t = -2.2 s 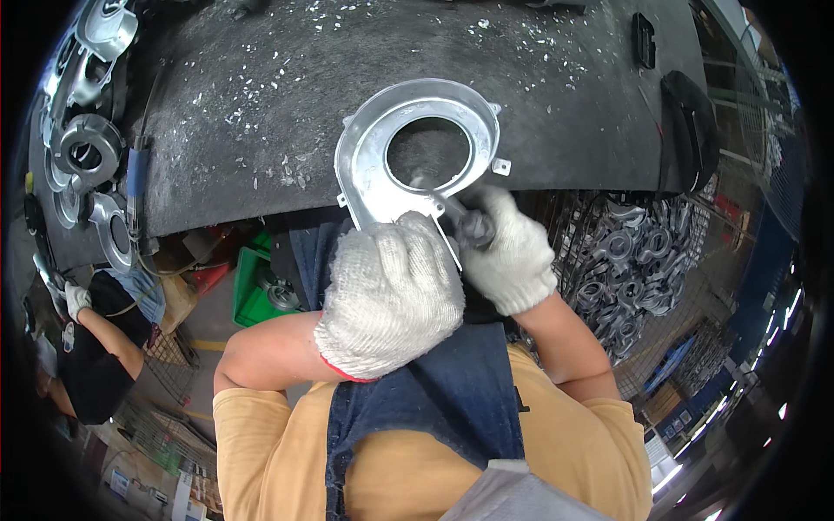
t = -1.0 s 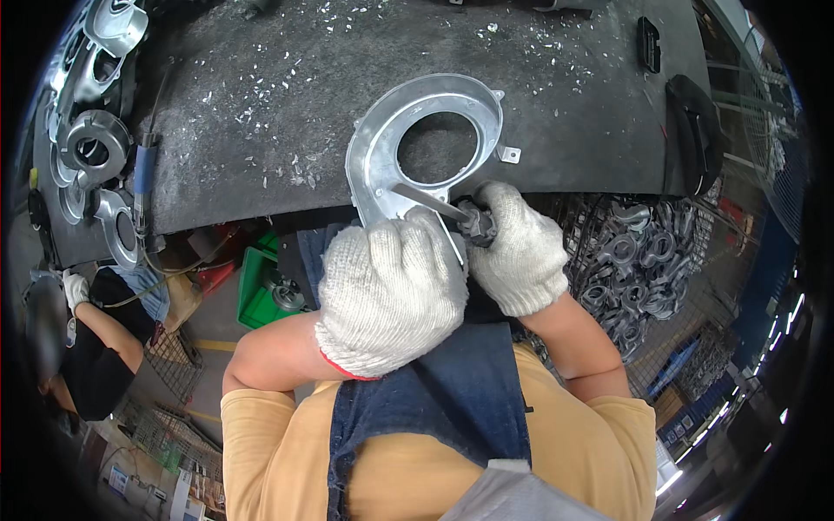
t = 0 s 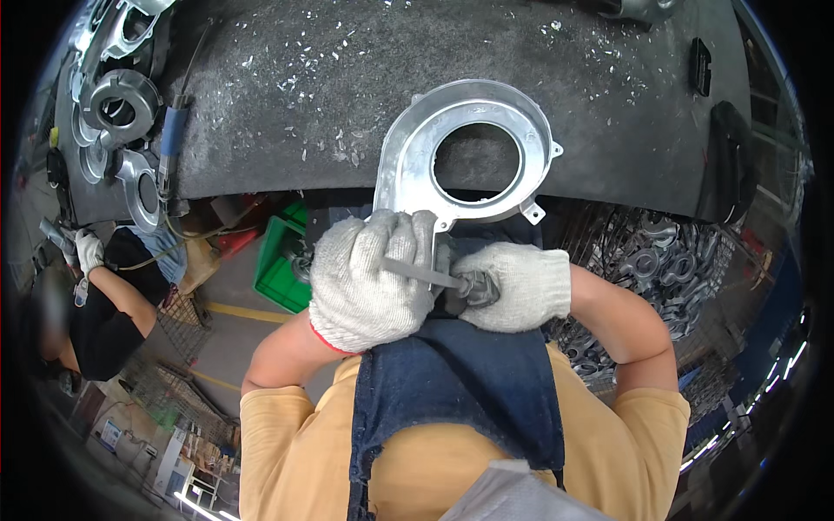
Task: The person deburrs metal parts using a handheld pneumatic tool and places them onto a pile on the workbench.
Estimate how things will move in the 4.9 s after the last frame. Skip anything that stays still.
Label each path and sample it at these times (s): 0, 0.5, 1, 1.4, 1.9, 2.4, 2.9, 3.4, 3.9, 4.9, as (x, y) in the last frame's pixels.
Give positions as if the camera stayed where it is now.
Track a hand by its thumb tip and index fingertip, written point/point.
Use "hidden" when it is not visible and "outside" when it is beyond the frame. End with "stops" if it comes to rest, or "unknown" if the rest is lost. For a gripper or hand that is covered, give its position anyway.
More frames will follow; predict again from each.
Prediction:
silver ring-shaped metal housing: (461, 164) (457, 157) (447, 148) (422, 146) (422, 148) (429, 147) (448, 170) (450, 169) (448, 173) (349, 102)
dark pneumatic file tool: (472, 287) (463, 297) (470, 295) (464, 212) (477, 210) (482, 205) (495, 191) (481, 235) (499, 203) (558, 219)
left hand: (425, 253)/(427, 216) (417, 243)/(419, 218) (399, 230)/(399, 204) (358, 215)/(361, 199) (359, 210)/(355, 196) (366, 214)/(360, 198) (398, 242)/(395, 211) (397, 257)/(399, 212) (391, 248)/(392, 211) (305, 214)/(299, 176)
right hand: (465, 316)/(457, 303) (455, 315)/(451, 300) (461, 310)/(457, 295) (430, 241)/(436, 236) (448, 231)/(452, 222) (454, 226)/(460, 227) (469, 228)/(472, 222) (456, 268)/(455, 258) (473, 227)/(474, 235) (550, 210)/(544, 188)

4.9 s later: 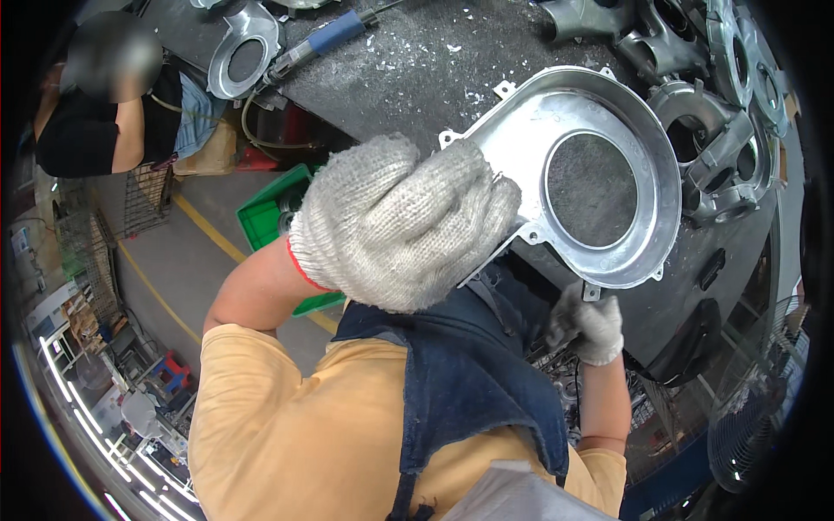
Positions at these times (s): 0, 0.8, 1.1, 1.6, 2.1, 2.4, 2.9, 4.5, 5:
silver ring-shaped metal housing: (571, 182) (572, 167) (549, 155) (341, 166) (562, 178) (577, 186) (579, 190) (526, 177) (537, 197)
dark pneumatic file tool: (571, 319) (641, 301) (646, 286) (631, 287) (627, 304) hidden hidden (634, 290) (624, 293)
left hand: (458, 214)/(502, 194) (451, 205)/(480, 177) (407, 204)/(441, 178) (295, 245)/(293, 223) (356, 240)/(421, 208) (333, 231)/(382, 193) (334, 213)/(369, 179) (464, 264)/(494, 259) (468, 222)/(493, 198)
right hand: (570, 310)/(573, 293) (681, 261)/(662, 257) (620, 295)/(626, 285) (601, 296)/(623, 279) (610, 295)/(628, 283) (607, 295)/(633, 277) (608, 292)/(634, 277) (601, 295)/(622, 283) (586, 305)/(627, 283)

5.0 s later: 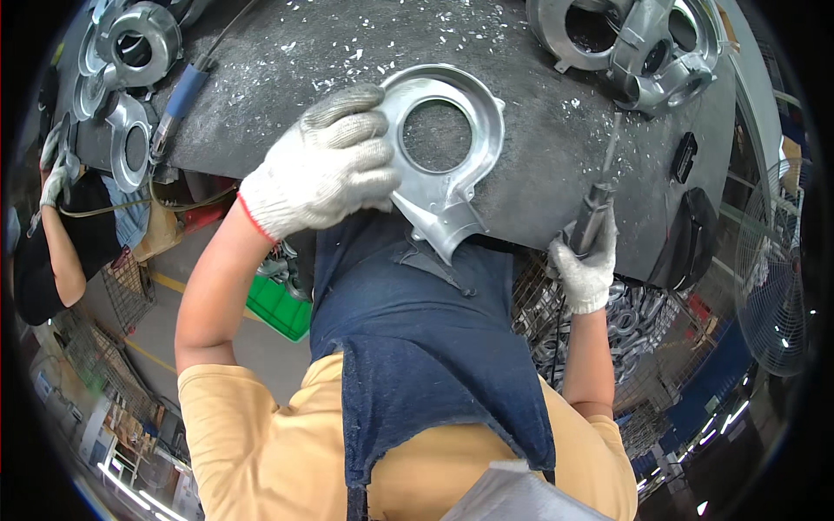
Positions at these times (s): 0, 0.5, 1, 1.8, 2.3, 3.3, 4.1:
silver ring-shaped metal housing: (437, 154) (390, 174) (406, 171) (283, 235) hidden hidden hidden
silver ring-shaped metal housing: (575, 26) (575, 26) (575, 26) (575, 26) (575, 26) (420, 107) (416, 110)
dark pneumatic file tool: (593, 215) (510, 257) (502, 264) (522, 242) (560, 183) (542, 221) (523, 237)
left hand: (373, 209)/(384, 176) (370, 249)/(351, 221) (384, 235)/(375, 207) (261, 301)/(248, 293) (264, 181)/(263, 157) (368, 29)/outside (412, 152)/(416, 123)
right hand: (553, 241)/(594, 202) (526, 311)/(526, 265) (530, 308)/(514, 265) (519, 300)/(531, 230) (535, 227)/(567, 175) (525, 266)/(554, 207) (529, 283)/(531, 252)

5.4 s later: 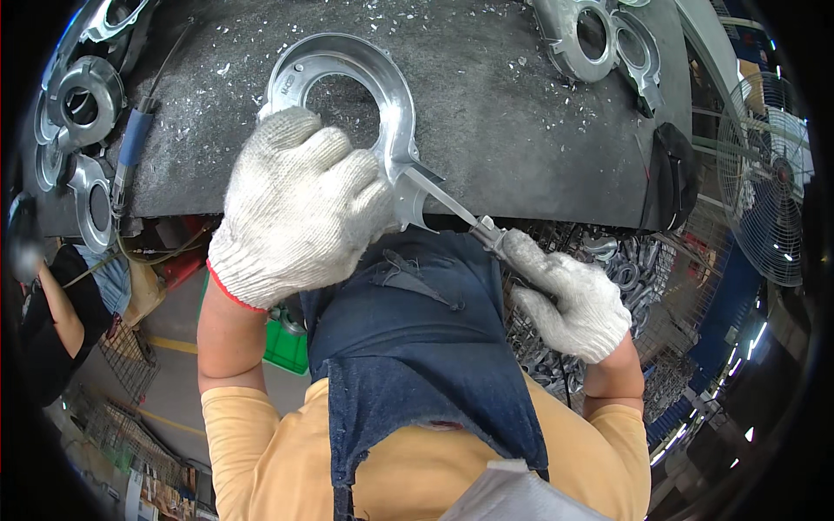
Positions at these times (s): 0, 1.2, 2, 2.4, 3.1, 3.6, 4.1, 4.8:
silver ring-shaped metal housing: (349, 128) (337, 146) (346, 146) stops
dark pneumatic file tool: (495, 241) (450, 245) (426, 227) (425, 228) (387, 202) (390, 199) (410, 161) (442, 148)
left hand: (369, 224)/(368, 196) (350, 242)/(349, 220) (288, 164)/(266, 112) (282, 160)/(265, 116) (269, 152)/(267, 128) (269, 153)/(268, 129) (277, 156)/(272, 129) (274, 157)/(270, 130)
right hand: (524, 301)/(513, 246) (480, 302)/(469, 236) (480, 279)/(444, 237) (477, 280)/(438, 239) (433, 253)/(394, 197) (435, 250)/(403, 198) (446, 214)/(424, 163) (479, 206)/(463, 152)

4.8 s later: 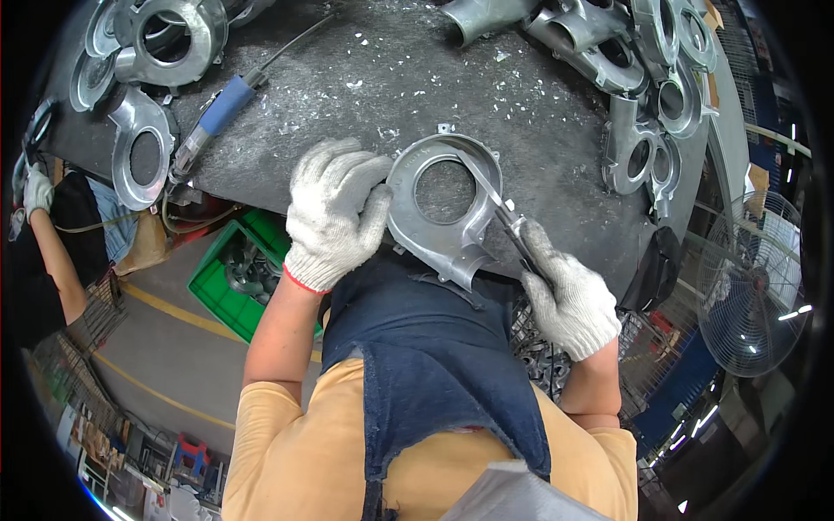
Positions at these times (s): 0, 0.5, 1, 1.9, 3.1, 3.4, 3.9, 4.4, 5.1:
silver ring-shaped metal housing: (444, 203) (446, 206) (457, 207) (462, 208) (491, 220) (483, 214) (485, 220) (506, 223) (499, 225)
dark pneumatic file tool: (512, 225) (513, 225) (525, 238) (526, 246) (544, 255) (543, 251) (516, 283) (544, 265) (529, 258)
left hand: (377, 188)/(384, 164) (378, 194)/(386, 168) (409, 221)/(410, 199) (421, 243)/(418, 225) (469, 257)/(466, 270) (455, 250)/(448, 262) (467, 260)/(466, 270) (520, 259)/(509, 269) (518, 265)/(507, 272)
right hand: (527, 277)/(527, 234) (528, 276)/(529, 231) (539, 294)/(543, 241) (534, 296)/(544, 240) (534, 274)/(553, 243) (531, 271)/(547, 240) (515, 315)/(498, 291) (536, 277)/(567, 246) (524, 271)/(551, 242)

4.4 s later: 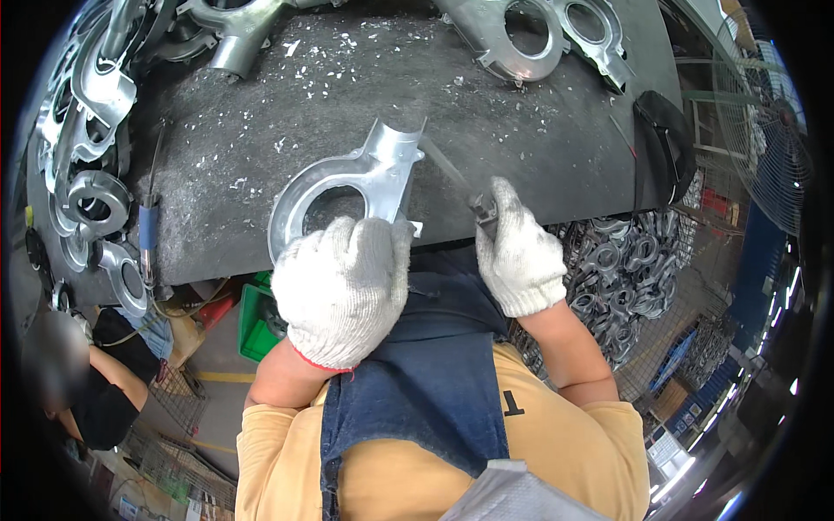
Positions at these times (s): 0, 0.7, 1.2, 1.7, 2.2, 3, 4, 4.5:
silver ring-shaped metal housing: (352, 202) (353, 206) (340, 215) (321, 209) (309, 210) (312, 222) (318, 210) (315, 208)
dark pneumatic file tool: (483, 211) (462, 210) (462, 219) (411, 245) (390, 248) (435, 262) (413, 220) (402, 229)
left hand: (395, 229)/(380, 247) (405, 234)/(389, 250) (378, 261)/(357, 278) (332, 254)/(324, 265) (281, 237)/(284, 243) (353, 286)/(314, 265) (306, 211)/(278, 206) (292, 210)/(277, 206)
right hand: (484, 227)/(498, 178) (467, 227)/(476, 182) (465, 251)/(448, 226) (414, 251)/(412, 222) (403, 259)/(391, 224) (467, 276)/(448, 264) (426, 237)/(425, 210) (415, 242)/(409, 220)

